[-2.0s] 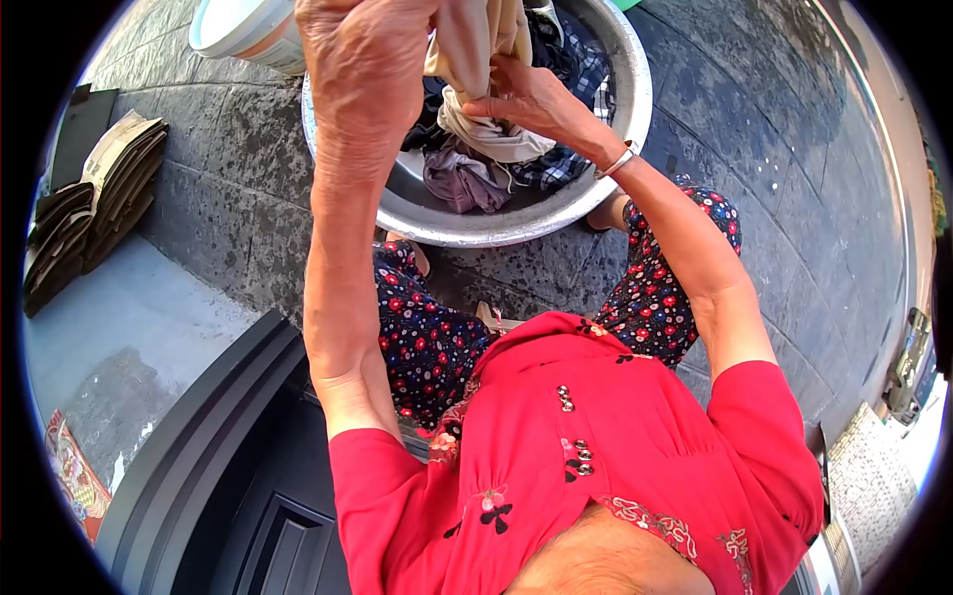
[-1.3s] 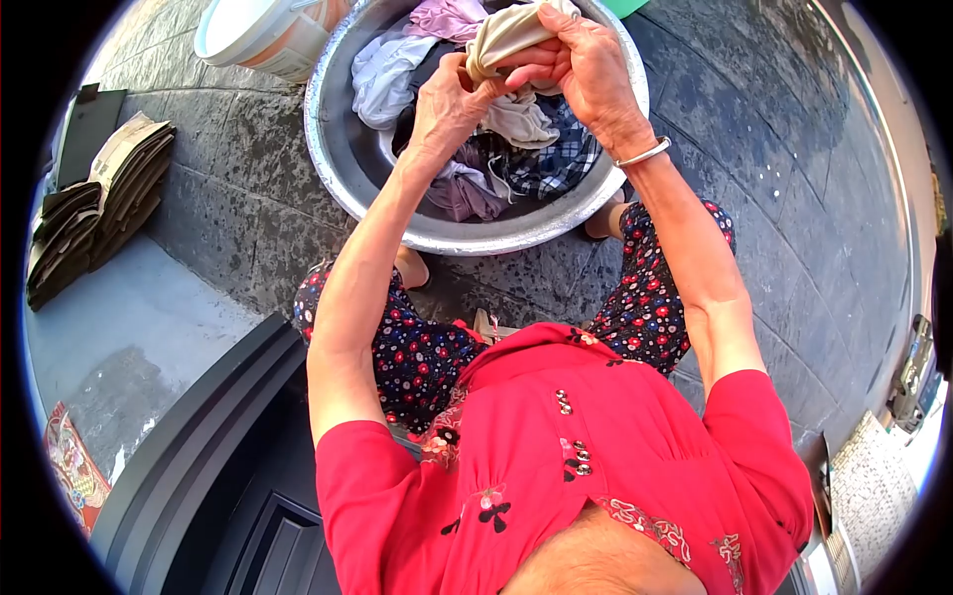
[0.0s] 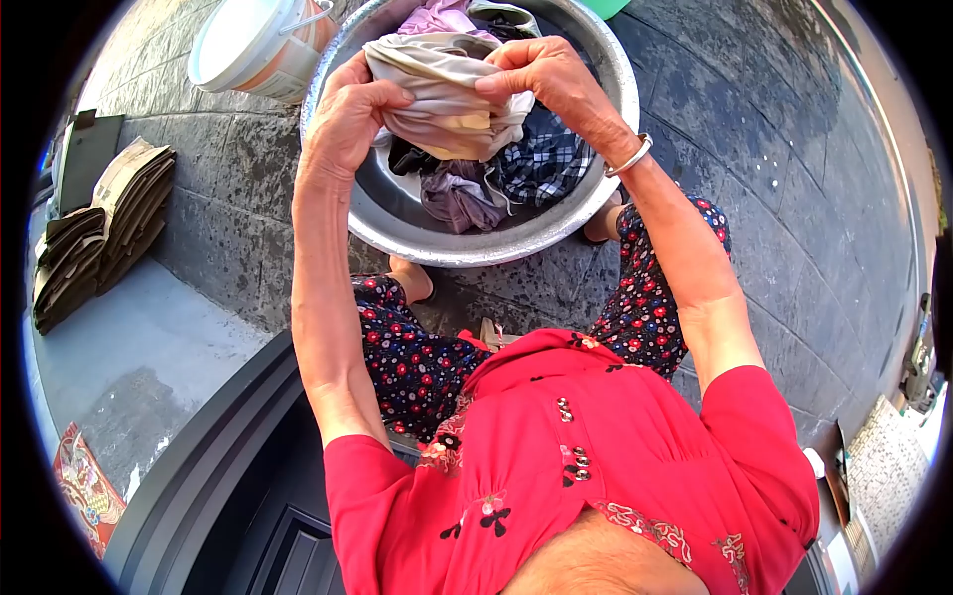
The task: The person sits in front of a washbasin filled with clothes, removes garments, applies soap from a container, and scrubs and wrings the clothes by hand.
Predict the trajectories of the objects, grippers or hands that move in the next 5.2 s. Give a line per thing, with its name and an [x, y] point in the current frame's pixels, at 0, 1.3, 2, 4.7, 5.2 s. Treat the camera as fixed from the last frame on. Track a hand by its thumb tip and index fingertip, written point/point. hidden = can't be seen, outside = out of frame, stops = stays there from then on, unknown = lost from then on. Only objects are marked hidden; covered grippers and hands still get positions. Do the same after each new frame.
beige garment with brown waistband: [444, 95] [501, 77] [458, 67] [455, 140] [499, 133]
left hand: [403, 86]/[411, 52] [466, 83]/[480, 89] [422, 9]/[436, 1] outside [502, 142]/[495, 130]
right hand: [479, 89]/[489, 88] [547, 6]/[535, 1] [462, 98]/[484, 91] [511, 1]/[499, 34] [515, 80]/[468, 14]

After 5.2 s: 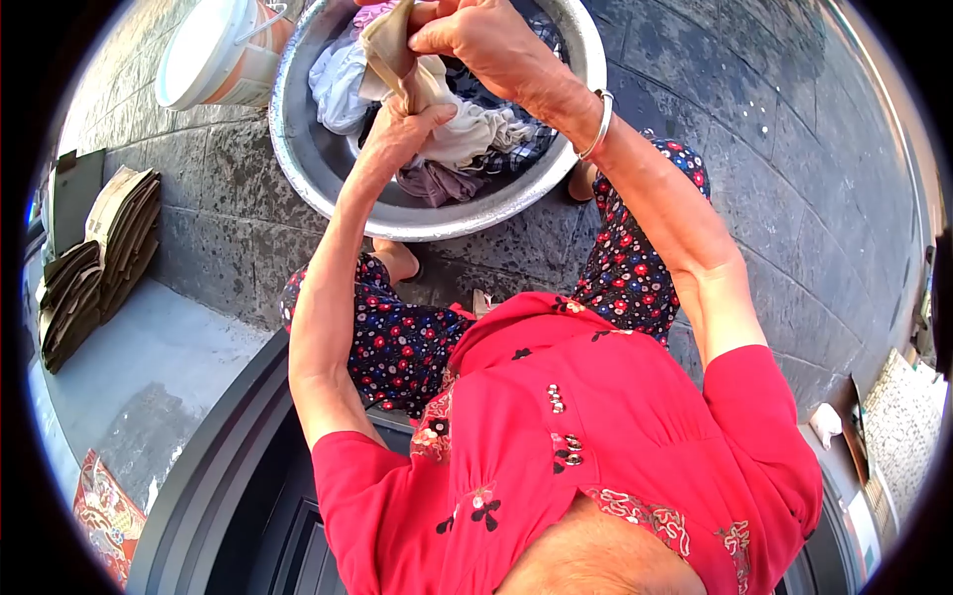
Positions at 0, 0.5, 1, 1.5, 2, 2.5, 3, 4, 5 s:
beige garment with brown waistband: [435, 101] [385, 78] [405, 85] [420, 76] [414, 89] [413, 92] [405, 72] [390, 64] [449, 130]
left hand: [447, 109]/[442, 100] [343, 84]/[341, 48] [356, 61]/[374, 51] [374, 61]/[394, 56] [374, 75]/[414, 53] [369, 63]/[382, 44] [343, 54]/[361, 47] [277, 78]/[294, 72] [499, 175]/[497, 169]
right hand: [427, 46]/outside [406, 22]/[408, 5] outside outside/[429, 1] outside/[435, 2] [390, 37]/[409, 55] outside outside [485, 129]/[490, 141]

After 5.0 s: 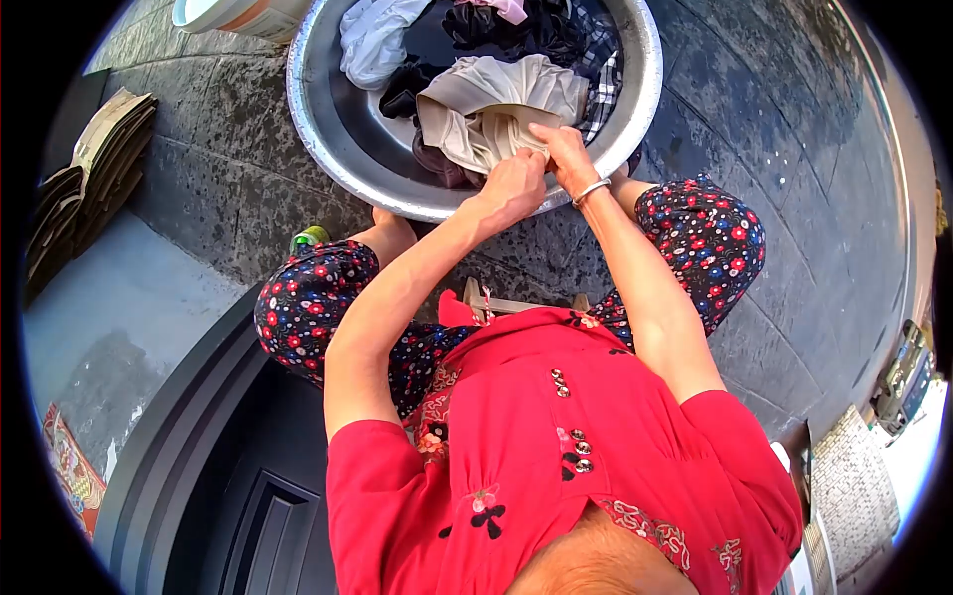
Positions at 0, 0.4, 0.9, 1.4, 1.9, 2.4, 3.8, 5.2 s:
beige garment with brown waistband: [494, 110] [496, 108] [503, 92] [506, 110] [489, 113] [491, 115] [495, 124] [498, 108]
left hand: [539, 172]/[538, 164] [422, 132]/[406, 123] [437, 77]/[430, 74] [467, 82]/[463, 74] [356, 72]/[358, 69] [418, 72]/[414, 75] [501, 17]/[486, 8] [438, 111]/[444, 79]
right hand: [533, 118]/[533, 131] [559, 102]/[563, 115] [501, 93]/[487, 68] [503, 108]/[490, 88] [508, 113]/[492, 90] [509, 117]/[490, 94] [500, 129]/[486, 103] [548, 57]/[536, 59]

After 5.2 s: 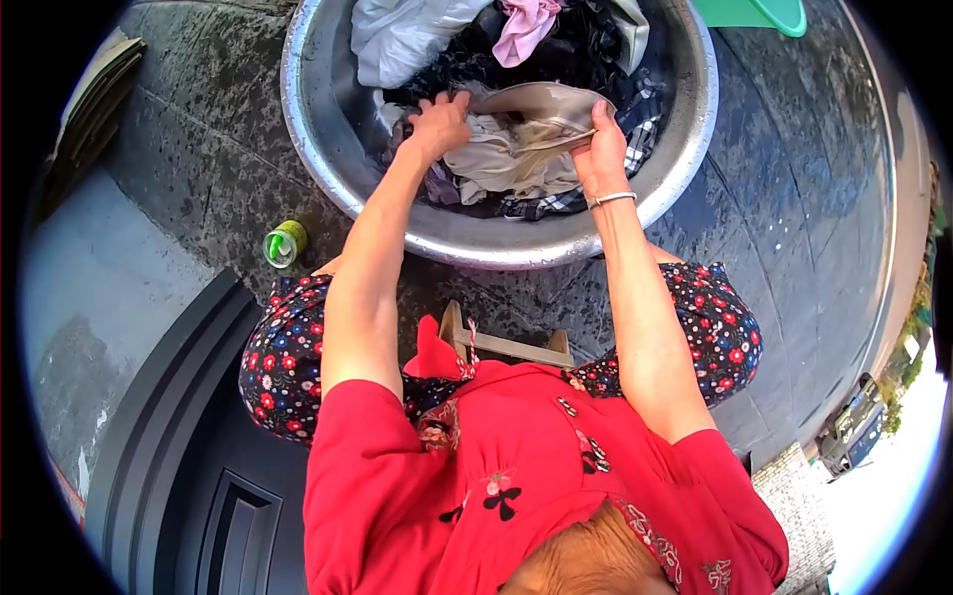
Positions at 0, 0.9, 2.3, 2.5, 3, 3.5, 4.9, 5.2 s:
beige garment with brown waistband: [524, 140] [587, 165] [566, 217] [545, 208] [517, 240] [588, 183] [585, 235] [598, 230]
left hand: [453, 125]/[468, 86] [667, 229]/[645, 177] [760, 233]/[686, 202] [628, 31]/[583, 60] outside [582, 143]/[548, 89] [659, 74]/[636, 68] [560, 108]/[558, 91]
right hand: [599, 100]/[584, 96] [671, 101]/[591, 67] [715, 38]/[678, 97] [622, 44]/[581, 60] [622, 57]/[539, 30] [874, 126]/[804, 44] [744, 182]/[721, 120] [777, 187]/[749, 128]

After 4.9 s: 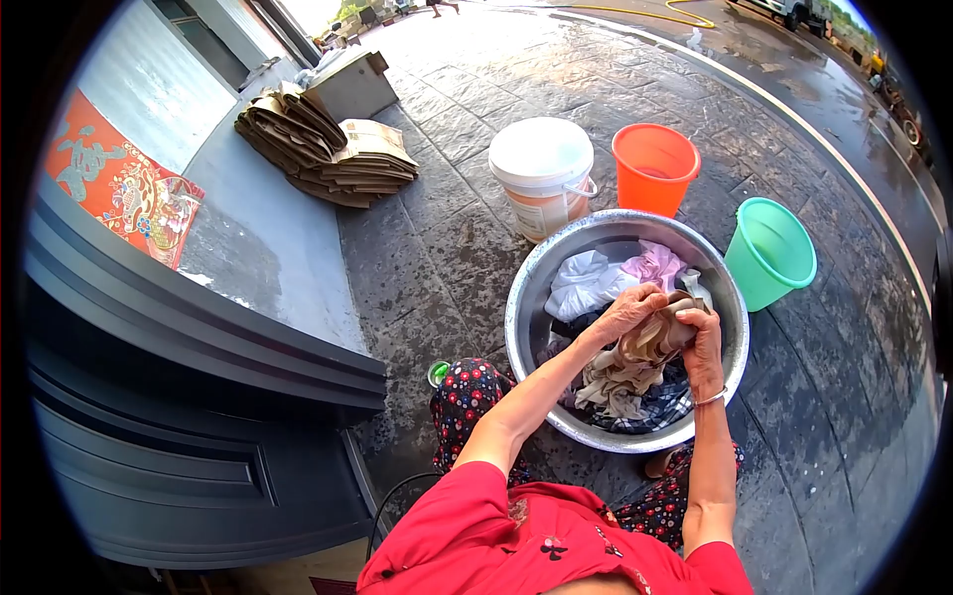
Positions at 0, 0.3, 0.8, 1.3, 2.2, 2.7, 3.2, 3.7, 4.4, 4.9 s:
beige garment with brown waistband: [640, 354] [645, 351] [647, 362] [624, 377] [629, 326] [612, 325] [642, 367] [632, 357] [627, 339] [604, 347]
left hand: [666, 298]/[667, 303] [640, 311]/[641, 308] [686, 296]/[679, 297] [680, 328]/[674, 329] [577, 244]/[581, 246] [567, 233]/[572, 233] [669, 334]/[661, 338] [666, 296]/[678, 298] [636, 272]/[632, 275] [678, 336]/[669, 335]
right hand: [683, 317]/[678, 303] [696, 317]/[689, 305] [697, 302]/[685, 298] [681, 304]/[673, 313] [682, 321]/[682, 315] [693, 331]/[685, 324] [718, 303]/[697, 307] [679, 317]/[674, 306] [676, 311]/[673, 301] [676, 296]/[670, 320]

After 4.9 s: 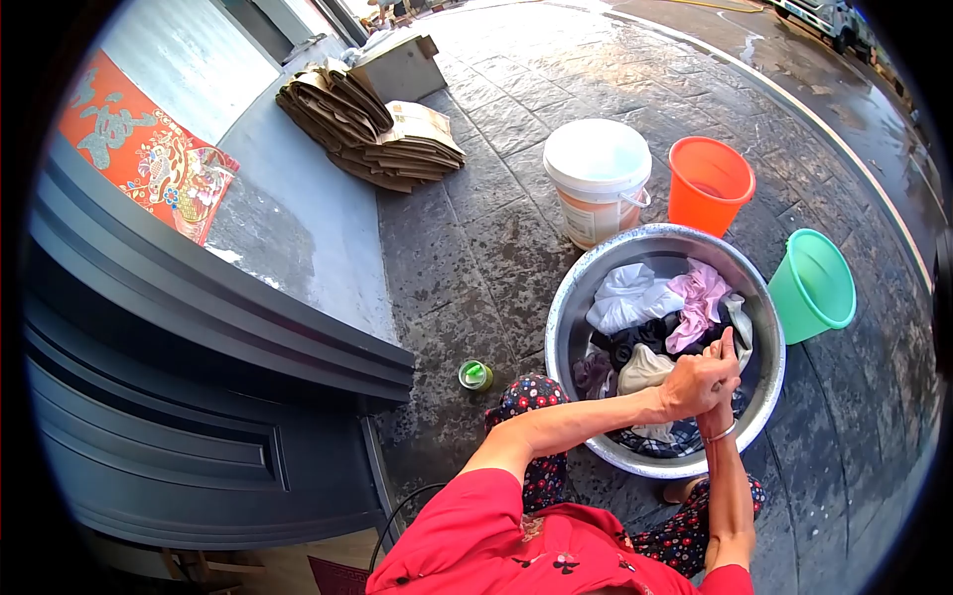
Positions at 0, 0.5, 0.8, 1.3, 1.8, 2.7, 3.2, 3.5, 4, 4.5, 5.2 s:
beige garment with brown waistband: [652, 375] [654, 393] [649, 402] [668, 387] [650, 392] [655, 402] [648, 374] [658, 395] [668, 369] [682, 364] [656, 386]
left hand: [729, 375]/[720, 372] [705, 313]/[701, 316] [718, 321]/[708, 327] [706, 364]/[700, 351] [723, 357]/[709, 356] [712, 331]/[700, 340] [724, 360]/[710, 365] [712, 315]/[704, 319] [700, 302]/[686, 300] [671, 332]/[675, 316] [733, 359]/[719, 365]
right hand: [730, 330]/[720, 354] [693, 340]/[681, 343] [689, 345]/[680, 343] [752, 322]/[734, 322] [718, 345]/[699, 337] [711, 335]/[698, 343] [728, 325]/[723, 347] [717, 330]/[698, 332] [717, 331]/[713, 329] [775, 326]/[765, 317] [735, 328]/[724, 341]

